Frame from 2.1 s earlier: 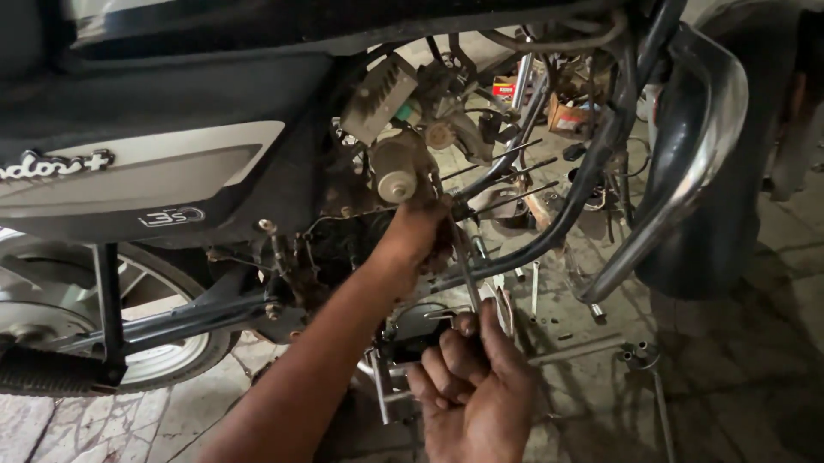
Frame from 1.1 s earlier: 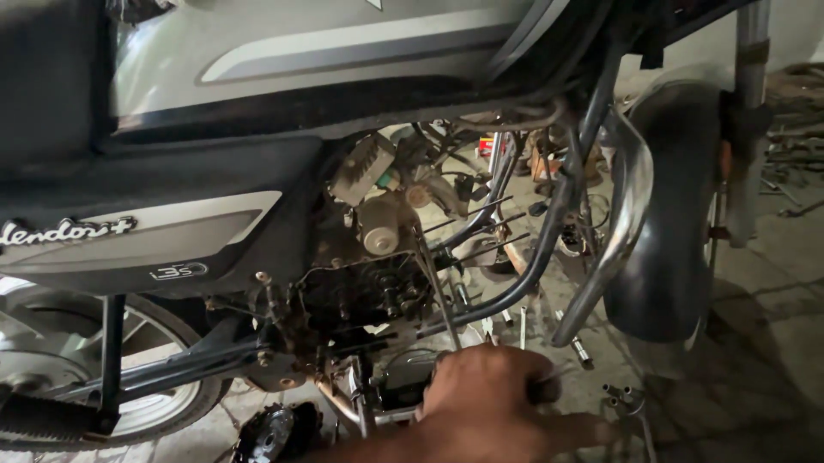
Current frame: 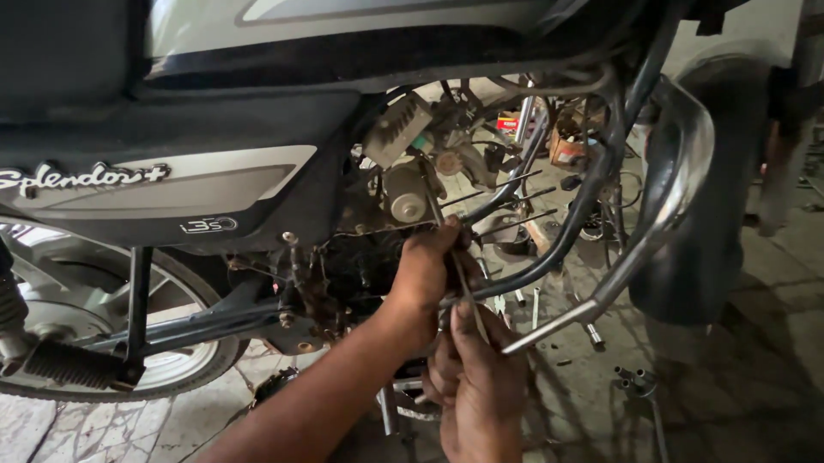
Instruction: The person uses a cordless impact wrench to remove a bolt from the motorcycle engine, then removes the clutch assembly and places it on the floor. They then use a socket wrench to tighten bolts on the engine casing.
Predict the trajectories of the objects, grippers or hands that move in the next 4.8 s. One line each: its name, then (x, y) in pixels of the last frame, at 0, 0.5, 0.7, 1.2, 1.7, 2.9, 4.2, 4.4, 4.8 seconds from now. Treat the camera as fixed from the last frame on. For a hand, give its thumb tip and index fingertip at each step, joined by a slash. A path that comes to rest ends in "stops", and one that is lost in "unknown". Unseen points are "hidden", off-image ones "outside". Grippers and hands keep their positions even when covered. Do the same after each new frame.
steel T-handle socket wrench: (469, 296) (459, 284) (499, 338) (421, 265) (416, 329) (404, 326) (417, 323) (424, 329) (435, 323)
left hand: (450, 220)/(466, 247) (440, 198)/(449, 230) (523, 238)/(494, 269) (377, 271)/(374, 339) (399, 267)/(424, 285) (402, 271)/(405, 294) (412, 292)/(423, 325) (437, 291)/(454, 319) (433, 287)/(456, 312)
right hand: (463, 306)/(456, 328) (456, 278)/(435, 309) (458, 318)/(444, 333) (428, 343)/(426, 321) (398, 359)/(399, 363) (403, 357)/(386, 369) (430, 373)/(442, 343) (406, 396)/(429, 358) (453, 416)/(457, 399)

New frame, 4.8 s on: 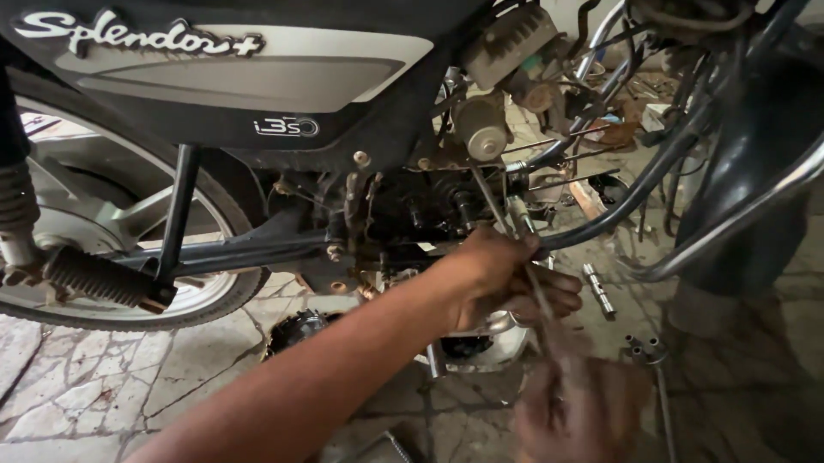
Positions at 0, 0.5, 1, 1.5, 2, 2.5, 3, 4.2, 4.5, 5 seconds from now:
steel T-handle socket wrench: (528, 268) (521, 274) (516, 280) (506, 287) (499, 277) (505, 275) (517, 269) (504, 270) (514, 278) (511, 281)
left hand: (524, 231)/(542, 260) (516, 227)/(535, 250) (504, 208)/(523, 236) (496, 232)/(512, 229) (490, 211)/(515, 221) (502, 242)/(521, 257) (504, 232)/(523, 252) (486, 213)/(510, 234) (487, 213)/(509, 231) (486, 211)/(504, 221)
right hand: (553, 362)/(560, 344) (582, 351)/(520, 352) (544, 391)/(526, 367) (541, 337)/(512, 343) (529, 330)/(513, 334) (500, 410)/(525, 364) (533, 442)/(532, 377) (579, 369)/(568, 378) (552, 385)/(547, 387) (560, 387)/(562, 378)

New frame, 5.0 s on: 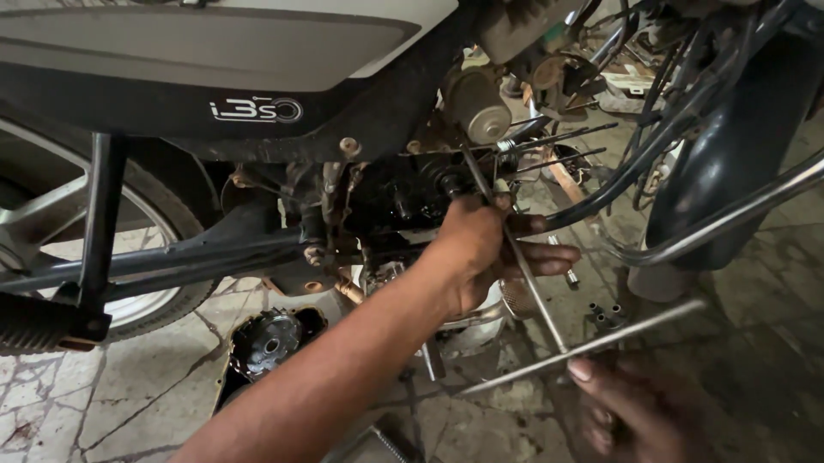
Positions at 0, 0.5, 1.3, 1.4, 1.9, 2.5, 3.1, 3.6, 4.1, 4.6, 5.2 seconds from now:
steel T-handle socket wrench: (528, 277) (527, 277) (545, 306) (556, 309) (572, 261) (602, 246) (595, 243) (602, 244) (617, 243) (604, 243) (614, 251)
left hand: (504, 202)/(521, 212) (496, 168)/(503, 185) (496, 181)/(512, 194) (513, 181)/(529, 195) (530, 154)/(546, 172) (584, 208)/(591, 229) (605, 226)/(624, 248) (601, 214)/(621, 233) (602, 206)/(622, 230) (602, 204)/(622, 221) (587, 197)/(608, 213)
right hand: (582, 383)/(580, 372) (612, 361)/(583, 373) (558, 392)/(578, 366) (566, 387)/(571, 368) (604, 330)/(585, 319) (649, 327)/(615, 314) (631, 421)/(633, 390) (660, 418)/(667, 359) (654, 416)/(645, 383) (658, 408)/(681, 343) (646, 395)/(640, 371)

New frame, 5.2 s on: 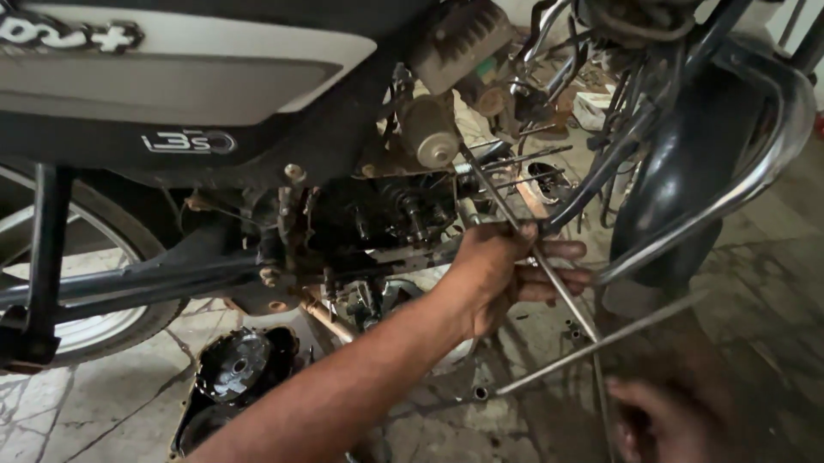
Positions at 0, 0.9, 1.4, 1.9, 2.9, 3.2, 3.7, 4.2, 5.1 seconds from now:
steel T-handle socket wrench: (551, 270) (552, 265) (563, 266) (536, 241) (544, 230) (548, 227) (547, 229) (547, 247) (541, 247)
left hand: (524, 218)/(546, 233) (520, 195)/(535, 212) (529, 190)/(540, 205) (502, 158)/(515, 176) (521, 169)/(551, 189) (519, 169)/(548, 188) (515, 163)/(535, 173) (500, 166)/(525, 177) (489, 140)/(499, 160)

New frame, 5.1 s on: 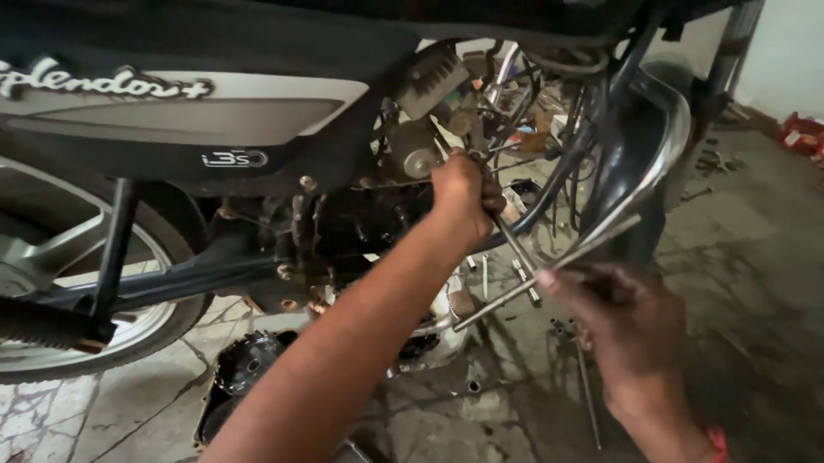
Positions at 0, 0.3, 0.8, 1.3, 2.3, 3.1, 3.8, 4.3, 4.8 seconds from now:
steel T-handle socket wrench: (505, 231) (506, 238) (504, 235) (501, 238) (502, 235) (506, 237) (463, 395) hidden hidden
left hand: (464, 154)/(472, 169) (458, 148)/(471, 168) (456, 143)/(469, 162) (454, 143)/(471, 160) (449, 136)/(459, 150) (453, 136)/(458, 147) (492, 291)/(492, 308) unknown
right hand: (550, 291)/(570, 290) (540, 322)/(536, 301) (542, 301)/(554, 289) (554, 281)/(532, 306) (558, 315)/(539, 311) (528, 314)/(540, 299) (447, 156)/(456, 161) (422, 125)/(437, 115) (474, 155)/(474, 165)

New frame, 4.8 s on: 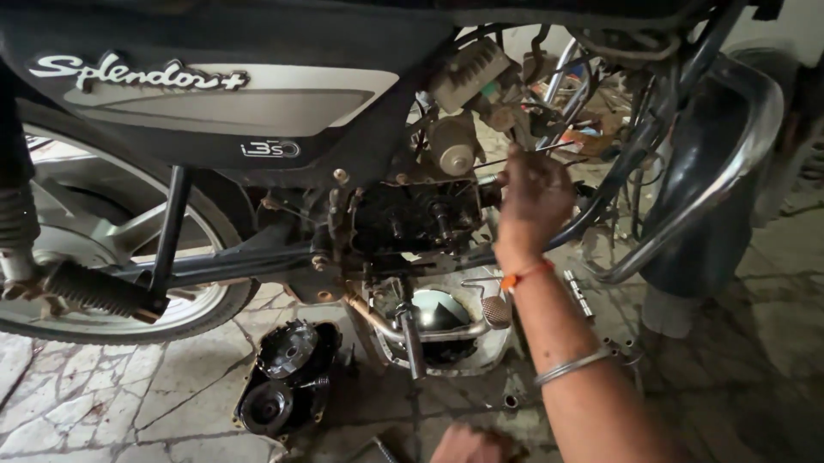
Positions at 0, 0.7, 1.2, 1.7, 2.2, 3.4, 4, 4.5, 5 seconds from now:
small steel bolt: hidden hidden hidden hidden (462, 177) (429, 191) hidden hidden hidden
right hand: (512, 150)/(513, 161) (486, 160)/(498, 159) (494, 162)/(507, 168) (510, 164)/(518, 177) (507, 170)/(512, 171) (450, 204)/(438, 192) (448, 148)/(471, 187) (464, 130)/(464, 171) (456, 138)/(459, 159)

